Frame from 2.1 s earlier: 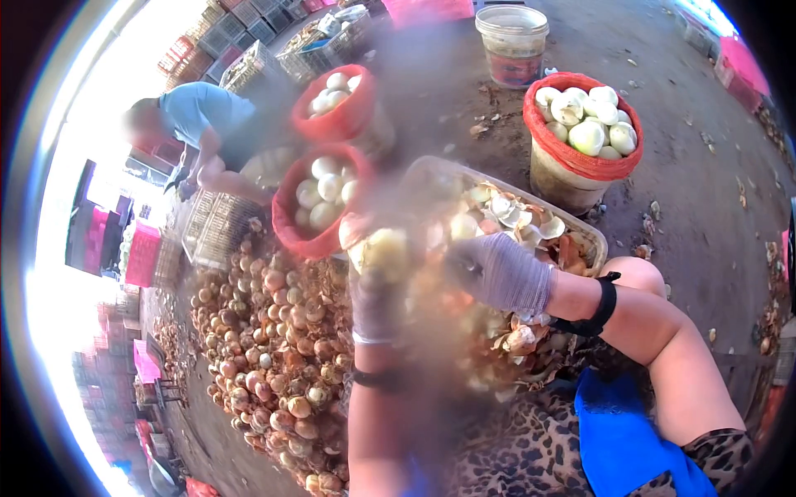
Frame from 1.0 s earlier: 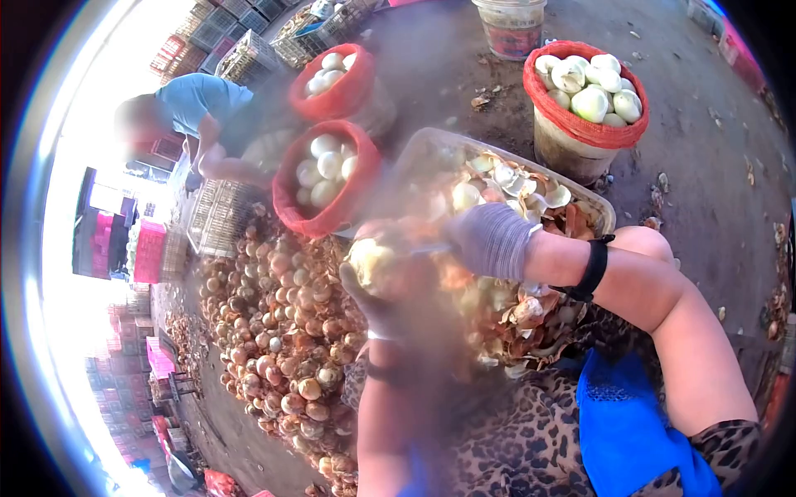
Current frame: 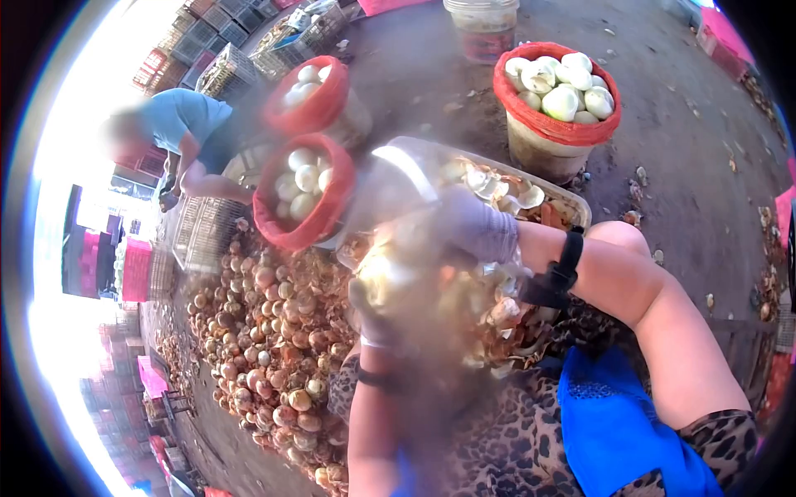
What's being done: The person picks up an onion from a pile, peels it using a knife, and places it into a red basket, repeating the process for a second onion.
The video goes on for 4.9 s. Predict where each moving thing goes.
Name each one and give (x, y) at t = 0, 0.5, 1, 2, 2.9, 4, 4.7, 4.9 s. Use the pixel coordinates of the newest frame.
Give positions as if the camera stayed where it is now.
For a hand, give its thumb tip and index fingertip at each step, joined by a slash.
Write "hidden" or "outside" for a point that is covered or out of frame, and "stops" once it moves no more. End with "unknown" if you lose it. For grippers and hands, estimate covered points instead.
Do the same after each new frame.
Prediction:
small knife: (413, 176) hidden hidden (431, 225) (410, 255) (429, 230) (440, 189) (426, 262)
onion: (388, 270) (400, 247) (397, 248) (403, 242) (394, 256) (398, 246) (404, 258) (403, 259)
left hand: (347, 281)/(402, 245) (383, 275)/(389, 231) (394, 256)/(385, 222) (361, 236)/(398, 216) (405, 256)/(396, 228) (409, 254)/(395, 225) (422, 279)/(393, 233) (423, 283)/(393, 236)
right hand: (419, 237)/(418, 231) (441, 206)/(435, 189) (426, 256)/(405, 223) (430, 255)/(422, 237) (437, 257)/(433, 240) (428, 261)/(410, 215) (453, 224)/(434, 189) (439, 260)/(415, 217)

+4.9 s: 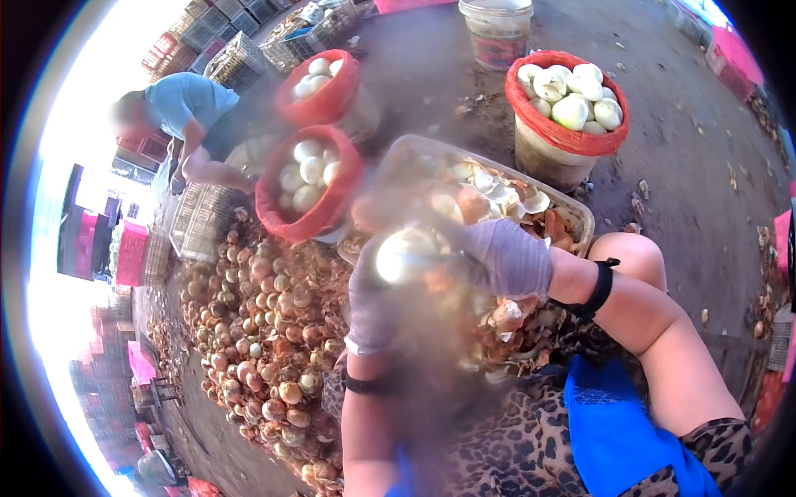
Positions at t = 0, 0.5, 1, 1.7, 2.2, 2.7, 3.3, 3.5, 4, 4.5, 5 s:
small knife: (435, 258) (451, 187) (432, 223) (438, 224) (418, 213) (446, 202) (410, 247) (407, 259) (424, 277) (382, 285) (460, 214)
onion: (405, 257) (410, 258) (415, 265) (397, 249) (394, 248) (338, 228) (282, 209) stops
onion: hidden hidden hidden hidden hidden hidden hidden hidden hidden (306, 320) (424, 238)
left hand: (434, 279)/(404, 230) (444, 291)/(405, 230) (444, 282)/(412, 235) (400, 260)/(405, 232) (383, 253)/(398, 230) (289, 241)/(297, 224) (316, 397)/(316, 394) (310, 356)/(299, 354) (336, 370)/(331, 369) (278, 311)/(295, 302) (399, 245)/(395, 231)
right hand: (448, 257)/(428, 213) (462, 223)/(443, 182) (453, 245)/(438, 213) (442, 246)/(432, 210) (435, 236)/(421, 203) (464, 219)/(448, 201) (419, 263)/(417, 243) (413, 274)/(410, 253) (429, 305)/(423, 276) (398, 326)/(387, 281) (446, 242)/(425, 207)

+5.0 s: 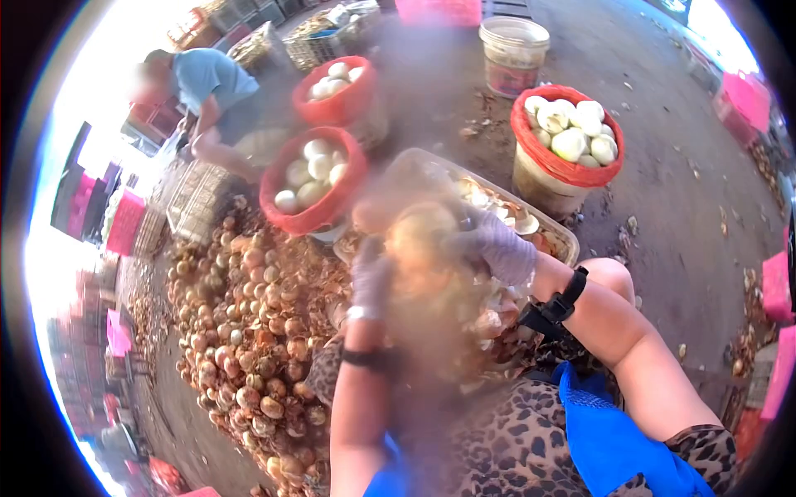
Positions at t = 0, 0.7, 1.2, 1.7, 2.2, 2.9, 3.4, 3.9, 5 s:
small knife: (458, 219) (395, 264) (408, 262) (416, 263) (414, 254) (444, 228) (455, 209) (440, 233) (434, 215)
onion: (420, 241) (360, 250) (362, 248) (379, 267) (380, 255) (414, 258) (385, 264) (404, 240) (366, 246)
left hand: (397, 244)/(395, 232) (367, 257)/(378, 230) (359, 258)/(364, 225) (344, 258)/(386, 243) (365, 254)/(393, 235) (390, 250)/(410, 239) (377, 283)/(392, 240) (382, 243)/(414, 224) (362, 259)/(368, 231)
right hand: (443, 240)/(428, 209) (413, 277)/(420, 270) (430, 275)/(432, 273) (440, 259)/(444, 261) (429, 290)/(426, 278) (439, 236)/(434, 234) (466, 225)/(473, 209) (431, 263)/(427, 223) (448, 245)/(439, 228)

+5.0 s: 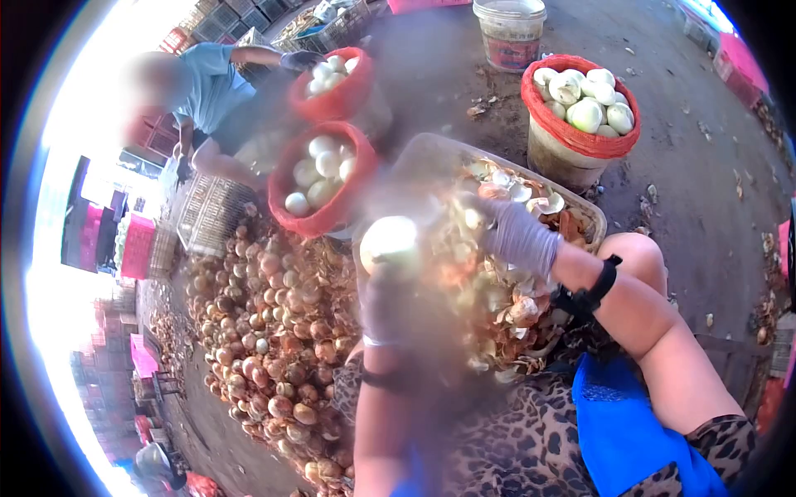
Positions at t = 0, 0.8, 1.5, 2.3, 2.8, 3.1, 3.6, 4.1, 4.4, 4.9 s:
small knife: (458, 203) (425, 255) (425, 238) (452, 189) (474, 183) (489, 168) (516, 141) (470, 225) (456, 229) (447, 234)
onion: (389, 246) (383, 240) (399, 235) (413, 236) (396, 246) (402, 264) (434, 250) (413, 243) (416, 245) (409, 246)
left hand: (387, 263)/(389, 228) (369, 252)/(405, 219) (390, 250)/(424, 216) (404, 227)/(441, 203) (380, 248)/(409, 207) (396, 266)/(430, 202) (435, 236)/(471, 211) (377, 239)/(428, 214) (397, 237)/(436, 220) (398, 243)/(428, 219)
right hand: (475, 234)/(464, 216) (454, 271)/(454, 219) (444, 253)/(434, 201) (475, 209)/(457, 187) (468, 214)/(460, 191) (475, 219)/(472, 215) (493, 218)/(489, 203) (470, 242)/(466, 194) (459, 241)/(440, 209) (453, 250)/(434, 212)

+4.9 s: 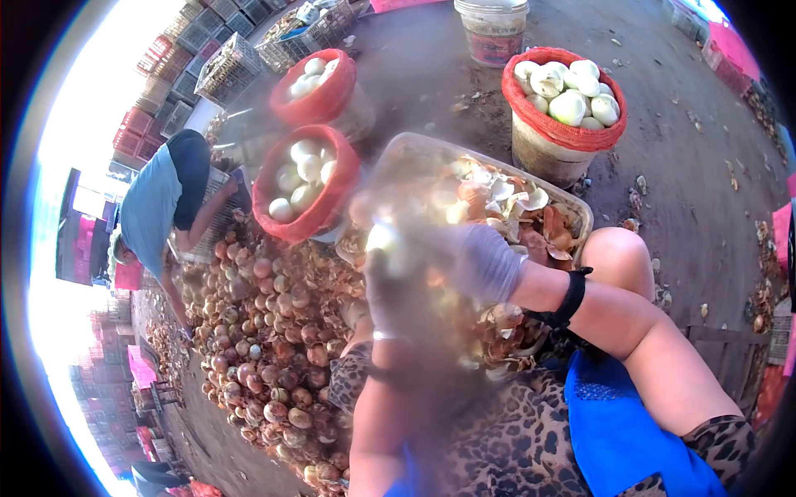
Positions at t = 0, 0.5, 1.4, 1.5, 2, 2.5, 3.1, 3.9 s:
small knife: (420, 239) (435, 227) (458, 208) (448, 225) (417, 292) (434, 298) (433, 268) (433, 220)
onion: (393, 247) (402, 246) (303, 201) stops
onion: hidden hidden hidden hidden hidden hidden (305, 377) (382, 241)
left hand: (370, 249)/(401, 223) (373, 250)/(408, 217) (238, 428)/(239, 414) (269, 478)/(267, 469) (337, 423)/(334, 422) (335, 402)/(325, 396) (295, 383)/(300, 367) (354, 252)/(380, 216)
right hand: (428, 254)/(406, 216) (489, 142)/(487, 154) (471, 230)/(452, 205) (455, 238)/(445, 214) (432, 303)/(423, 284) (443, 314)/(440, 296) (432, 335)/(422, 318) (424, 250)/(420, 241)

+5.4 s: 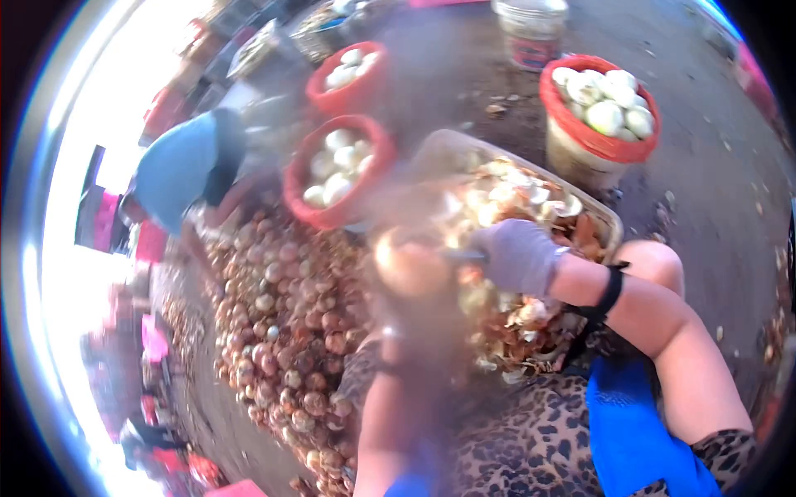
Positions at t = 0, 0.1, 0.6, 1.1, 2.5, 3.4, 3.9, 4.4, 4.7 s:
small knife: (458, 255) (459, 250) (454, 250) (458, 262) (462, 231) (465, 257) (450, 235) (441, 237) (458, 210)
onion: (410, 261) (410, 261) (402, 279) (412, 275) (422, 244) (438, 259) (389, 245) (400, 232) (414, 229)
left hand: (394, 258)/(412, 221) (432, 249)/(419, 212) (377, 278)/(414, 244) (403, 280)/(418, 237) (374, 245)/(428, 212) (422, 262)/(454, 227) (374, 264)/(409, 224) (395, 249)/(413, 210) (402, 259)/(422, 208)
right hand: (482, 255)/(487, 255) (477, 253)/(485, 254) (466, 255)/(470, 255) (471, 298)/(471, 304) (461, 260)/(449, 218) (481, 248)/(473, 229) (460, 262)/(450, 223) (452, 255)/(451, 233) (455, 227)/(456, 210)

